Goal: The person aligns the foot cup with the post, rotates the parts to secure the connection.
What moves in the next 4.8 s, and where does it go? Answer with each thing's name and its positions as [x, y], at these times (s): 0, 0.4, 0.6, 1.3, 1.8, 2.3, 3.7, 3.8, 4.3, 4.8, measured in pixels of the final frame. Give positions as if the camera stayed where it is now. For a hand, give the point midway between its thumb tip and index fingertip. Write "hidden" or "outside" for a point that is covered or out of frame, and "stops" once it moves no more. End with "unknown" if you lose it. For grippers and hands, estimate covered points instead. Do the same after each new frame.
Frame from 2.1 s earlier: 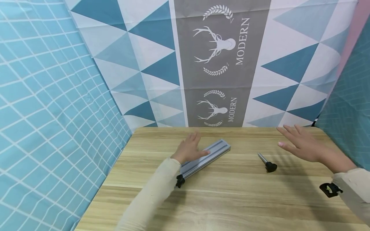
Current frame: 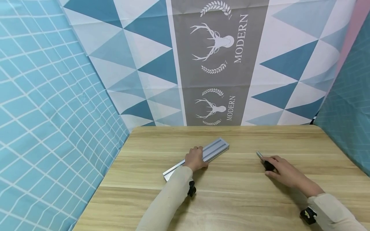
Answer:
silver aluminum post: [196, 160] [196, 160] [196, 159] [206, 138] [212, 135] [213, 141] [218, 146] stops
black foot cup with threaded stem: [267, 164] [267, 164] [267, 164] [267, 164] [267, 164] [267, 164] [269, 157] [270, 155] [270, 149] [267, 139]
left hand: [203, 159] [203, 158] [202, 157] [207, 138] [210, 135] [212, 141] [217, 144] [218, 144] [215, 147] [215, 153]
right hand: [262, 167] [262, 167] [262, 168] [262, 167] [263, 167] [263, 167] [265, 159] [266, 158] [267, 151] [266, 139]

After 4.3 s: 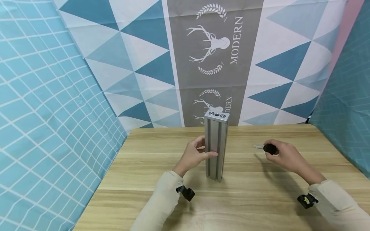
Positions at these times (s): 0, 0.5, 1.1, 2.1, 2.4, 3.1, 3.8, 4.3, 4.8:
black foot cup with threaded stem: [267, 148] [264, 139] [269, 120] [246, 94] [235, 94] [224, 95] [219, 97] [223, 95] [222, 95]
left hand: [213, 147] [213, 153] stops
right hand: [263, 151] [263, 139] [270, 120] [248, 85] [235, 85] [217, 91] [211, 91] [219, 94] [217, 86]

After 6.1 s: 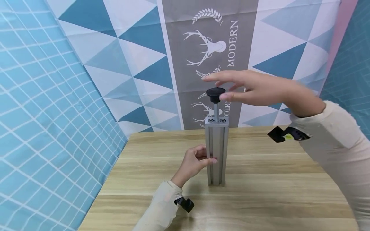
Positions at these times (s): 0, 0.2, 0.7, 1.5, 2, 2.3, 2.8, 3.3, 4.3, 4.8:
right hand: [210, 88] [217, 90] [215, 93] [219, 97] [211, 96] [212, 102] [207, 97] [214, 97] [207, 99] [216, 95]

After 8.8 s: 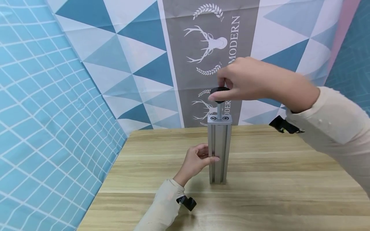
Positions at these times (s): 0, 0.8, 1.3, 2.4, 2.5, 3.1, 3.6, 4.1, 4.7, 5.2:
silver aluminum post: [219, 150] [218, 150] [219, 150] [209, 161] [208, 164] [205, 169] stops
black foot cup with threaded stem: [220, 97] [219, 98] [220, 98] [262, 125] [262, 131] [255, 133] [255, 133] [253, 133] stops
left hand: [215, 155] [211, 148] [218, 155] [195, 170] [195, 173] [193, 177] [194, 178] [199, 177] stops
right hand: [215, 97] [212, 91] [217, 97] [263, 122] [263, 127] [258, 131] [257, 132] [256, 131] [253, 129] [251, 129]

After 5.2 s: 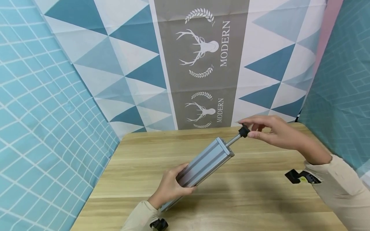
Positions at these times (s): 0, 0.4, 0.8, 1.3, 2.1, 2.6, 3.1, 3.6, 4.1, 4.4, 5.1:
black foot cup with threaded stem: [242, 132] [248, 138] [246, 138] [248, 140] [247, 140] [250, 143] [248, 142] [245, 140] stops
right hand: [243, 130] [245, 133] [245, 137] [246, 137] [248, 141] [247, 138] [248, 140] [245, 135] [248, 138] stops

